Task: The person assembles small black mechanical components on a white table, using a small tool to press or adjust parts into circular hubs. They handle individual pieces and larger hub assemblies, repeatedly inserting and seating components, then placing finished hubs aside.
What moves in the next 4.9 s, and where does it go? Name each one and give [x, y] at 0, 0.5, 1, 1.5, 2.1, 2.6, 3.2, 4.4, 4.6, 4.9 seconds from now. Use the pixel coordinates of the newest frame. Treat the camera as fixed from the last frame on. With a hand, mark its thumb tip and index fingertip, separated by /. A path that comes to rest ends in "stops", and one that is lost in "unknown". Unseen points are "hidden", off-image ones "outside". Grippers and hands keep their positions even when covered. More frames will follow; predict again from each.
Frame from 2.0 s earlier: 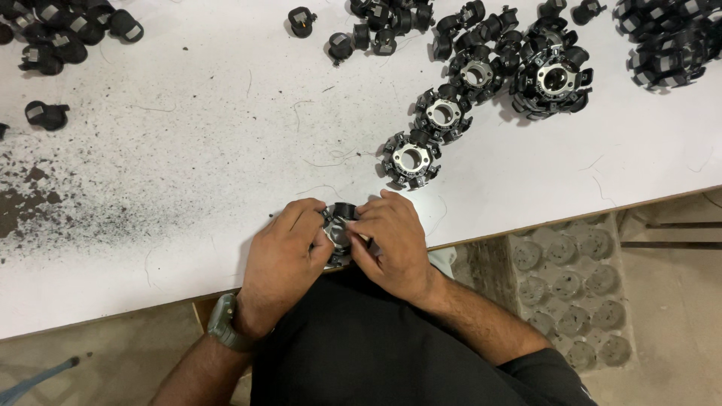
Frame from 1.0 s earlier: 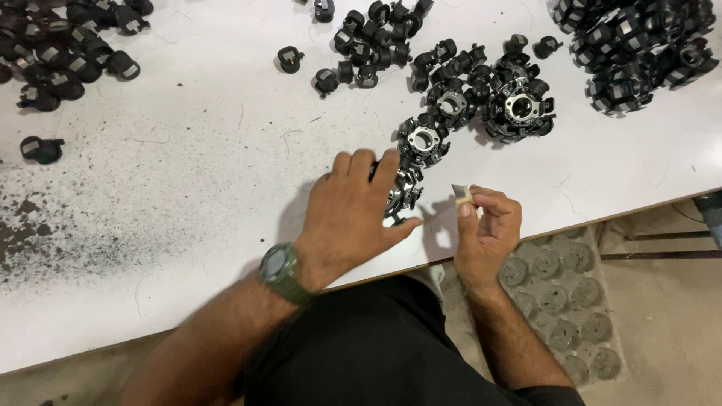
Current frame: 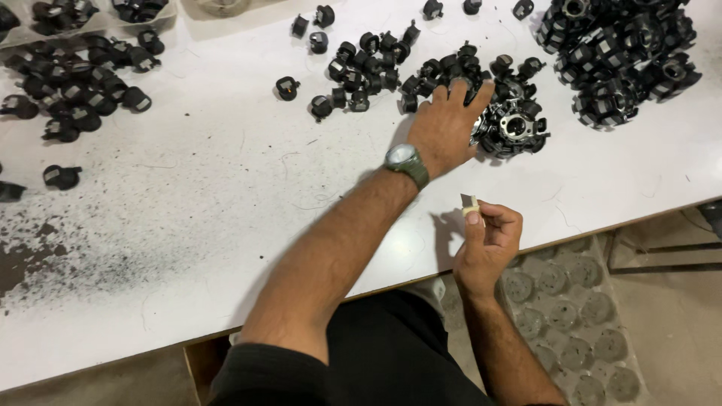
small blade with taped handle: [469, 205] [348, 280] [365, 265] [365, 263] [383, 234] [414, 202] [401, 213] [382, 234] [367, 240] [352, 244]
black spoked hub with metal ring: hidden hidden hidden [113, 163] [200, 194] [195, 191] [195, 191] [322, 254] stops
left hand: [475, 153]/[494, 77] [139, 92]/[54, 70] outside [154, 138]/[104, 122] [219, 133]/[211, 114] [381, 238]/[376, 185] [180, 232]/[180, 176] [348, 274]/[316, 210] [338, 262]/[316, 248] [323, 257]/[317, 254]
right hand: [475, 216]/[486, 210] [353, 285]/[347, 272] [371, 273]/[366, 261] [371, 269]/[367, 256] [390, 241]/[391, 229] [422, 209]/[427, 198] [408, 219]/[411, 207] [384, 242]/[387, 230] [370, 249]/[375, 236] [350, 249]/[353, 237]

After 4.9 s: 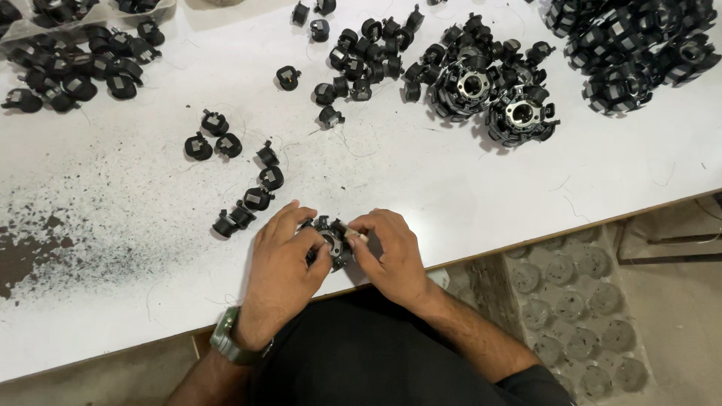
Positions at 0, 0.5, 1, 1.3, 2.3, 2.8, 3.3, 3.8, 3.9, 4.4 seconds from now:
small blade with taped handle: [354, 235] [359, 251] [355, 255] [354, 253] [364, 246] [362, 248] [358, 257] hidden hidden hidden
black spoked hub with metal ring: [326, 244] [328, 246] [328, 248] [328, 247] [331, 251] [330, 252] [335, 255] [335, 256] [336, 256] [390, 204]
left hand: [325, 248]/[319, 245] [329, 249]/[326, 236] [329, 254]/[326, 246] [332, 248]/[326, 243] [323, 244]/[320, 222] [320, 257]/[322, 242] [323, 246]/[320, 239] [320, 256]/[319, 243] [320, 257]/[319, 244] [246, 231]/[212, 206]
right hand: [353, 239]/[355, 228] [351, 253]/[351, 240] [346, 255]/[346, 242] [345, 255]/[346, 244] [355, 246]/[357, 235] [352, 250]/[352, 236] [345, 258]/[345, 246] [344, 263]/[342, 249] [344, 261]/[341, 247] [399, 205]/[402, 197]

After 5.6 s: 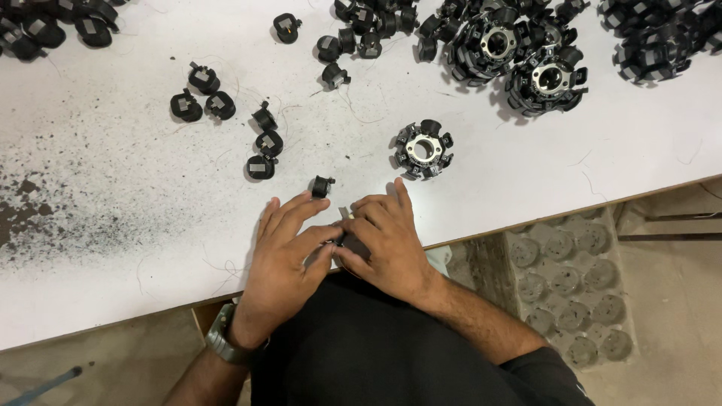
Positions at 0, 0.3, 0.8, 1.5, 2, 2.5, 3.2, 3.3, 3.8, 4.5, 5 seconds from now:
small blade with taped handle: [345, 214] [351, 211] [367, 219] [352, 242] [359, 255] [359, 235] [358, 208] [358, 210] [355, 214] [358, 236] [350, 247]
left hand: [331, 248]/[335, 231] [317, 259]/[320, 253] [332, 259]/[326, 245] [329, 247]/[327, 242] [328, 245]/[327, 240] [329, 248]/[330, 241] [323, 240]/[319, 232] [322, 242]/[320, 235] [327, 248]/[323, 245] stops
right hand: [336, 254]/[343, 224] [338, 250]/[347, 221] [360, 244]/[357, 230] [350, 255]/[349, 244] [351, 256]/[348, 246] [352, 257]/[348, 254] [343, 245]/[351, 218] [343, 247]/[351, 221] [340, 250]/[349, 226] [348, 256]/[349, 246] [353, 262]/[354, 254]

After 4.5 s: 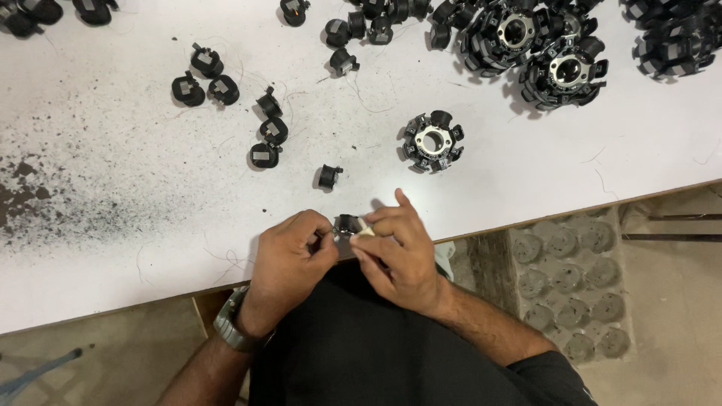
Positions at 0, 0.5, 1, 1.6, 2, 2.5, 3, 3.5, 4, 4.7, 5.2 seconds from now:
small blade with taped handle: [363, 228] [354, 239] [411, 200] [358, 192] [378, 185] [388, 187] [341, 196] [352, 192] [357, 201] stops
small black coil bobbin: [346, 226] [349, 226] [433, 112] stops
small black coil bobbin: [329, 176] [329, 176] [329, 176] [338, 214] [358, 202] [392, 163] stops
small black coil bobbin: [264, 156] [264, 156] [264, 156] [264, 156] [264, 156] [295, 200] [329, 223] [332, 218] [338, 216] stops
left hand: [331, 235]/[328, 233] [335, 237]/[332, 235] [340, 199]/[315, 169] [333, 228]/[335, 196] [261, 187]/[238, 146] [296, 209]/[295, 181] [324, 235]/[317, 211] [321, 225]/[324, 189] [323, 234]/[324, 220] [326, 231]/[324, 222] [330, 231]/[327, 223]
right hand: [352, 248]/[353, 238] [356, 254]/[359, 246] [400, 202]/[401, 193] [347, 232]/[352, 202] [363, 217]/[376, 193] [374, 215]/[378, 197] [341, 242]/[331, 204] [346, 238]/[348, 206] [340, 233]/[355, 215] [340, 240]/[349, 205] [341, 237]/[350, 209]

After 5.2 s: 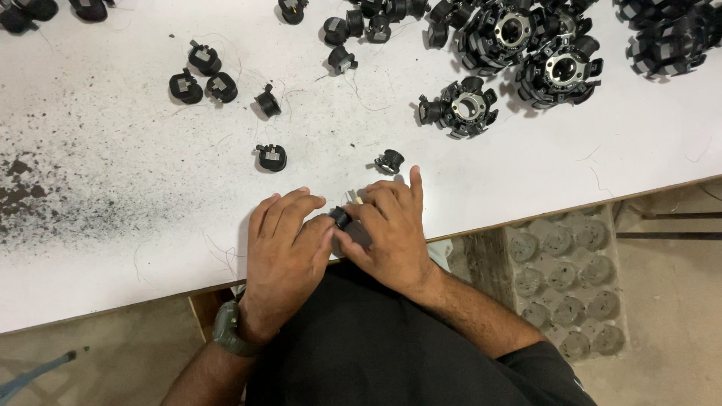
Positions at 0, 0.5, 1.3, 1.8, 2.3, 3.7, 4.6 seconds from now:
small blade with taped handle: [354, 197] [355, 240] [357, 246] [354, 241] [351, 237] [356, 197] [355, 200]
left hand: [328, 229]/[325, 222] [324, 234]/[322, 228] [326, 235]/[325, 228] [326, 236]/[325, 228] [334, 236]/[333, 229] [317, 222]/[327, 198] [324, 229]/[321, 226]
right hand: [339, 236]/[347, 208] [351, 246]/[352, 233] [347, 246]/[349, 237] [352, 249]/[353, 244] [349, 246]/[351, 236] [344, 238]/[352, 207] [342, 240]/[347, 213]

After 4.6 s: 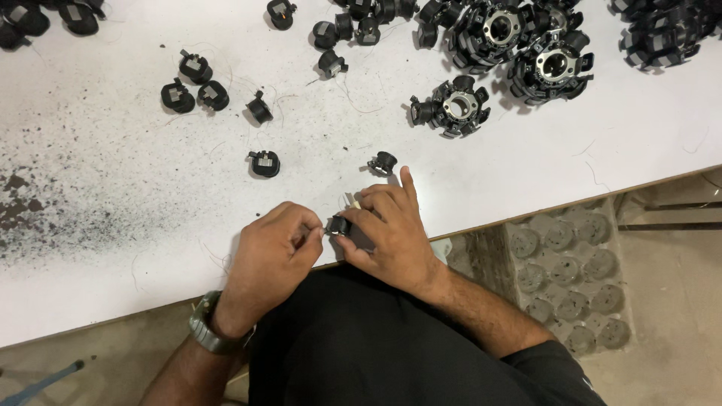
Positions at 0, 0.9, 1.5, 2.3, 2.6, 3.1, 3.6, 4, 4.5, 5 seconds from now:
small blade with taped handle: [351, 202] [345, 236] [355, 200] [355, 205] [358, 236] [353, 244] [354, 228] [354, 216] [355, 201] [355, 206]
small black coil bobbin: [337, 226] [340, 223] [376, 165] stops
small black coil bobbin: [265, 164] [265, 164] [288, 175] [339, 226] stops
left hand: [321, 232]/[317, 229] [330, 239]/[324, 236] [305, 186]/[281, 172] [325, 241]/[324, 233] [327, 242]/[324, 237] [332, 243]/[330, 241] [328, 240]/[326, 235] [329, 242]/[329, 235] [324, 233]/[319, 215] [323, 238]/[324, 229]
right hand: [340, 243]/[344, 216] [349, 251]/[347, 245] [360, 232]/[350, 216] [340, 242]/[349, 216] [354, 249]/[351, 238] [351, 251]/[349, 242] [350, 253]/[348, 249] [349, 250]/[344, 245] [344, 241]/[348, 211] [342, 245]/[348, 220]

